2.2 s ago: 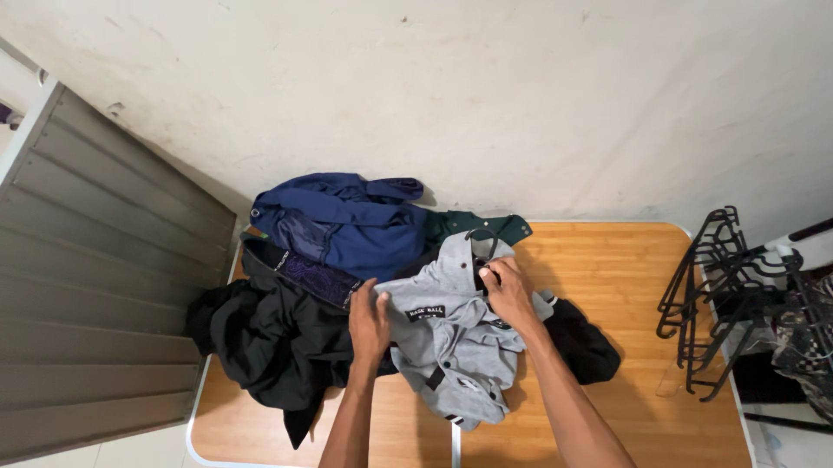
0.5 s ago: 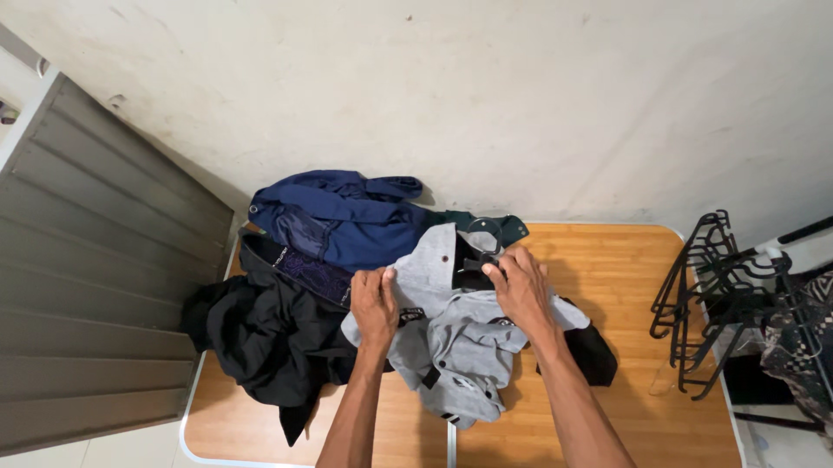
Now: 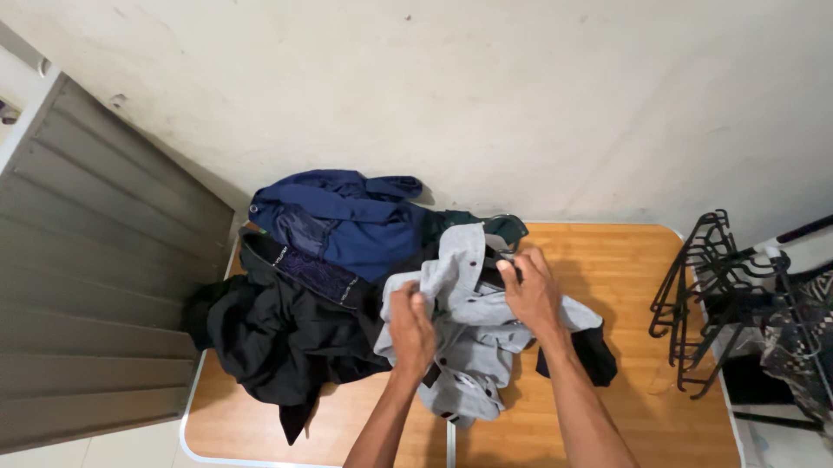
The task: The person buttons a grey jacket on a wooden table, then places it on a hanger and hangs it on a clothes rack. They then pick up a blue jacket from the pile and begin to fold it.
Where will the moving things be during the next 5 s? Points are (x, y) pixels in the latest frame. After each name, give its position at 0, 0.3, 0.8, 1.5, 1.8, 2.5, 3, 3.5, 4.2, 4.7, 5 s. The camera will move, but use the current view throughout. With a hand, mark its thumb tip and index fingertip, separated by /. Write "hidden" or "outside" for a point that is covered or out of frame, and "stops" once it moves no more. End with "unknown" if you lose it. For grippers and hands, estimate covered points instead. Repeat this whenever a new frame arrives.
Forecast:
grey baseball jacket: (466, 322) (465, 322) (455, 320) (459, 325) (460, 328) (461, 318) (456, 300) (460, 304) (474, 289) (468, 277) (470, 280)
black plastic hanger: (501, 260) (509, 257) (533, 244) (496, 239) (492, 243) (484, 230) (448, 202) (463, 199) (485, 166) (511, 141) (522, 149)
left hand: (417, 296)/(414, 282) (402, 276)/(381, 273) (328, 245)/(332, 266) (415, 273)/(403, 260) (420, 276)/(411, 262) (413, 270)/(405, 259) (377, 253)/(369, 245) (396, 239)/(388, 226) (389, 214)/(365, 222) (382, 187)/(349, 195) (390, 184)/(358, 191)
right hand: (500, 262)/(511, 265) (507, 258)/(515, 258) (531, 244)/(534, 249) (501, 233)/(512, 236) (502, 238)/(509, 236) (517, 240)/(514, 227) (530, 249)/(563, 228) (582, 243)/(571, 232) (612, 217)/(601, 207) (595, 219)/(680, 193) (582, 197)/(619, 194)

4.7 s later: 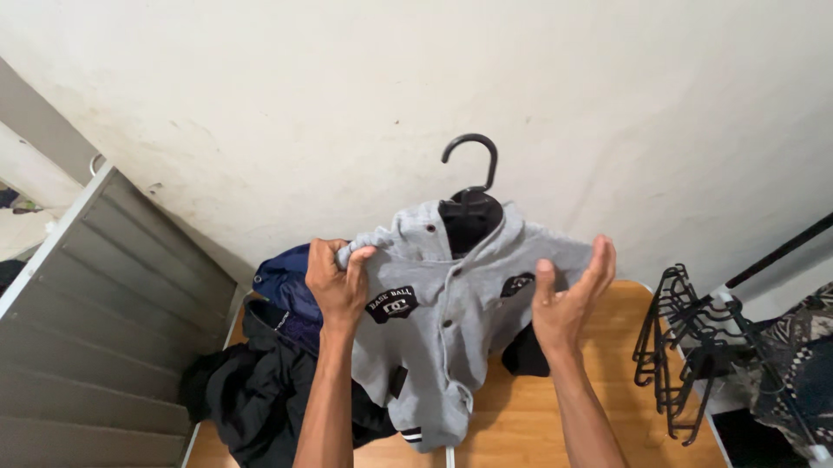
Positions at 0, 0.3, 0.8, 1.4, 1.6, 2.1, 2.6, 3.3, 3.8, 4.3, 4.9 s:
grey baseball jacket: (445, 316) (447, 319) (461, 320) (483, 306) (485, 309) (491, 327) (525, 346) (668, 447) outside outside outside
black plastic hanger: (470, 205) (479, 211) (497, 210) (537, 200) (549, 200) (557, 232) (610, 261) (815, 380) outside outside outside
left hand: (372, 243)/(346, 251) (378, 241)/(353, 248) (380, 260)/(346, 250) (478, 345)/(482, 359) (450, 321)/(452, 319) (389, 240)/(405, 249) (453, 239)/(453, 227) (595, 295)/(594, 306) (793, 386)/(787, 399) outside outside
right hand: (541, 262)/(602, 238) (530, 246)/(561, 244) (554, 253)/(584, 264) (591, 251)/(622, 267) (600, 251)/(633, 270) (618, 277)/(642, 293) (679, 332)/(696, 351) outside outside outside outside

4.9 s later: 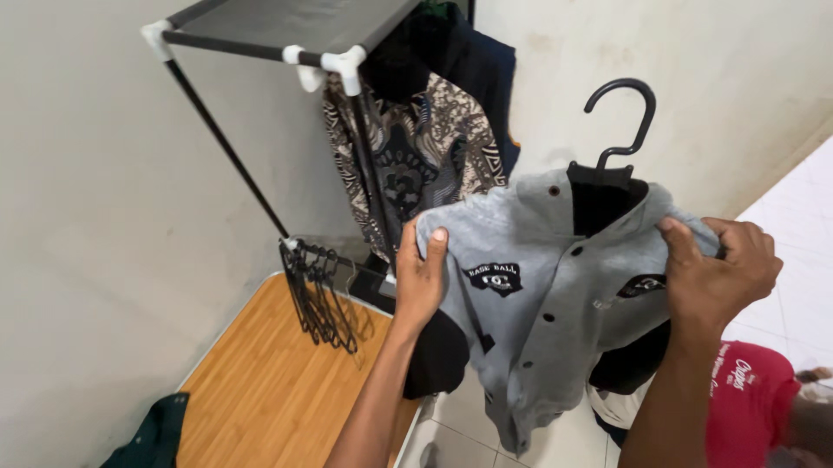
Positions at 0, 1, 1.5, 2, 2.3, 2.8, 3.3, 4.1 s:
grey baseball jacket: (547, 302) (498, 240) (431, 242) (412, 240) (409, 227) (406, 222) (406, 213) (411, 223)
black plastic hanger: (600, 175) (526, 123) (432, 114) (396, 109) hidden hidden hidden hidden
left hand: (440, 229)/(439, 215) (420, 183)/(392, 157) (326, 174)/(335, 177) (341, 147)/(339, 144) (356, 139)/(351, 136) (366, 131)/(356, 129) (371, 90)/(354, 88) (388, 180)/(374, 180)
right hand: (664, 236)/(690, 245) (559, 182)/(581, 193) (474, 149)/(498, 153) (433, 126)/(453, 134) (431, 111)/(451, 119) (415, 111)/(432, 112) (431, 113)/(438, 107) (425, 128)/(443, 131)

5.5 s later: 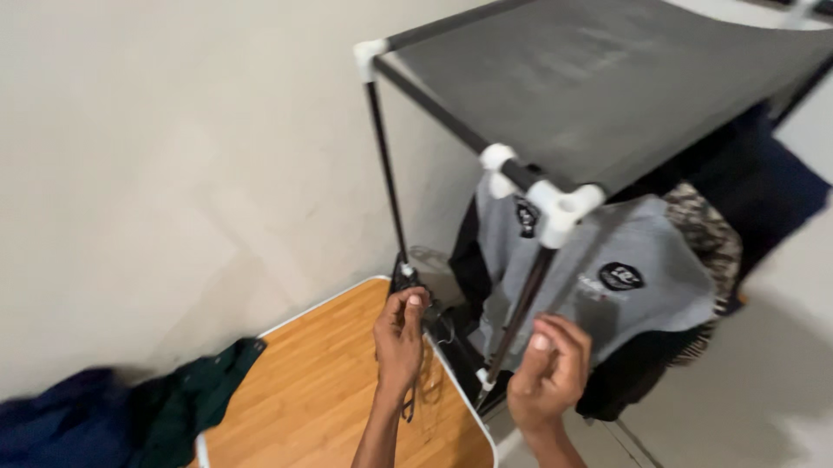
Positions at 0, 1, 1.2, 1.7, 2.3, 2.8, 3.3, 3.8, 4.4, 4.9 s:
navy blue jacket: (65, 423) (65, 423) (65, 423) (65, 423) (65, 423) (65, 423) (65, 423) (65, 423) (58, 442) (117, 422)
left hand: (415, 296)/(424, 294) outside outside outside outside outside outside outside outside outside
right hand: (541, 333)/(539, 322) (221, 450)/(226, 433) outside/(183, 464) outside outside outside outside outside outside/(20, 457) (144, 421)/(136, 422)

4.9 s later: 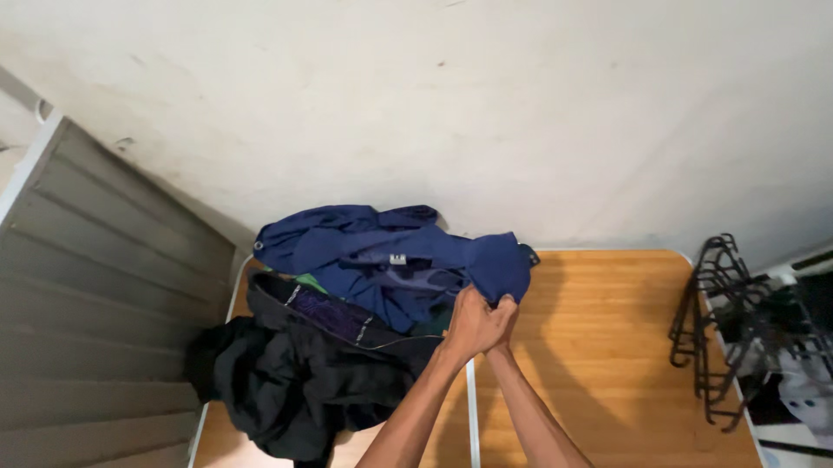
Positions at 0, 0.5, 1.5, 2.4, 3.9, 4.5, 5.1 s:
navy blue jacket: (404, 266) (429, 261) (506, 277) (502, 347) (488, 379) (494, 383) (494, 383)
left hand: (508, 297)/(501, 291) (482, 291)/(455, 253) (557, 262)/(568, 254) (516, 320)/(504, 291) (471, 352)/(453, 336) (471, 325)/(468, 327) (461, 313)/(459, 318)
right hand: (500, 290)/(488, 286) (574, 301)/(577, 281) (604, 304)/(645, 276) (562, 285)/(574, 271) (501, 346)/(497, 322) (486, 339)/(486, 307) (484, 331)/(484, 323)

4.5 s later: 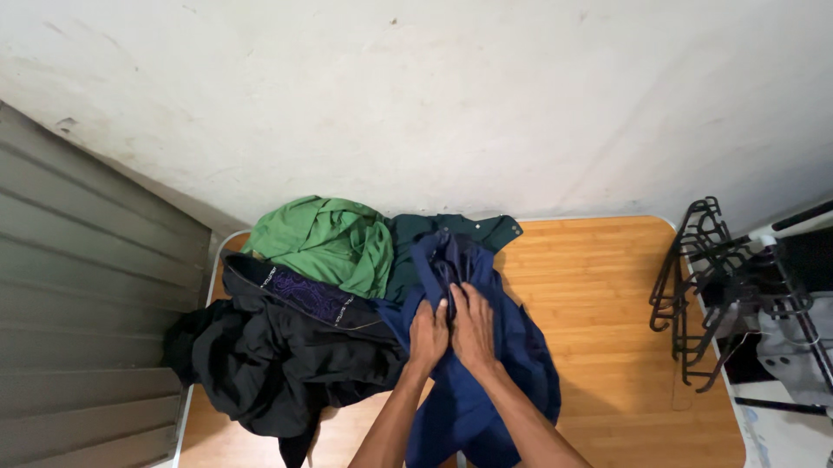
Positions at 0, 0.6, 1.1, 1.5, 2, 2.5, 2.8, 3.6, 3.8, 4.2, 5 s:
navy blue jacket: (475, 354) (473, 357) (470, 355) (469, 349) (469, 346) (470, 345) (472, 339) (474, 336) (478, 330) (478, 329) (485, 325)
left hand: (441, 301)/(439, 303) (429, 290)/(428, 295) (441, 309)/(414, 288) (425, 309)/(418, 303) (417, 283)/(422, 283) (452, 299)/(442, 274) (448, 316)/(432, 307) (457, 314)/(455, 278) (439, 312)/(429, 285) (422, 283)/(420, 274) (479, 322)/(465, 293)
right hand: (457, 314)/(455, 282) (454, 306)/(454, 298) (488, 292)/(480, 286) (497, 286)/(490, 280) (461, 304)/(483, 287) (466, 297)/(468, 313) (489, 283)/(473, 278) (483, 288)/(478, 282) (502, 283)/(499, 281) (495, 272)/(488, 255) (498, 287)/(488, 278)

